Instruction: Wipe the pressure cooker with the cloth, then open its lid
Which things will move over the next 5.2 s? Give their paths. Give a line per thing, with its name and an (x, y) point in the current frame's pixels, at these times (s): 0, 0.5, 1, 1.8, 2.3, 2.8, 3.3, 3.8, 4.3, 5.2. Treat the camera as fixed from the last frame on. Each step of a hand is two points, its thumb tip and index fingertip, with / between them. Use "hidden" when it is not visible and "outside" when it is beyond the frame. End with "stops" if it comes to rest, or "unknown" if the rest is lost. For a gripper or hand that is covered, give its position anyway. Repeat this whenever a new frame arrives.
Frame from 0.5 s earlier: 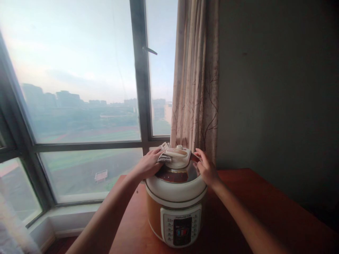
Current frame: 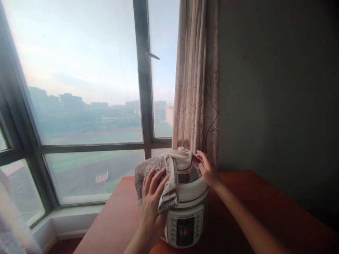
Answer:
grey patterned cloth: (158, 181) (193, 193) (189, 182) (202, 187) (206, 161) (213, 179) (221, 199) (214, 178) (222, 199) (200, 182)
left hand: (167, 199)/(171, 175) (214, 239)/(217, 201) (209, 222)/(219, 198) (147, 169)/(148, 164) (146, 171)/(147, 165) stops
right hand: (199, 164)/(195, 152) (214, 157)/(211, 151) (206, 185)/(198, 171) (191, 209)/(202, 188) (196, 157)/(195, 158) unknown

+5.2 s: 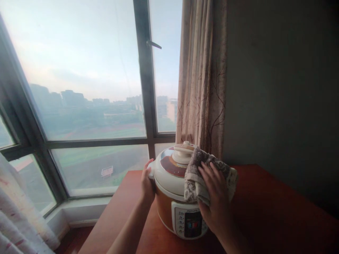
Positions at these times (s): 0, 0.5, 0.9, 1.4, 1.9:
grey patterned cloth: (208, 176) (215, 167) (219, 161) (232, 199) (218, 186)

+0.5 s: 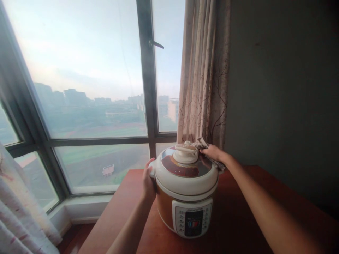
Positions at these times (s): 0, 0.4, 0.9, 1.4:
grey patterned cloth: (216, 167) (220, 161) (232, 200) (219, 186)

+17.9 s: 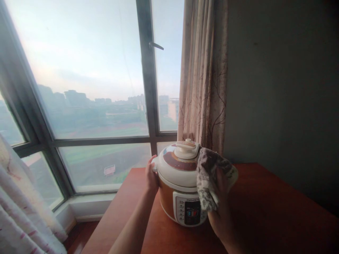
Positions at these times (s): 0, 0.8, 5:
grey patterned cloth: (213, 176) (206, 221) (166, 210)
left hand: (154, 162)/(156, 156) (154, 162)/(156, 156) (178, 227)/(172, 216)
right hand: (204, 194)/(202, 172) outside/(196, 243) (198, 151)/(196, 143)

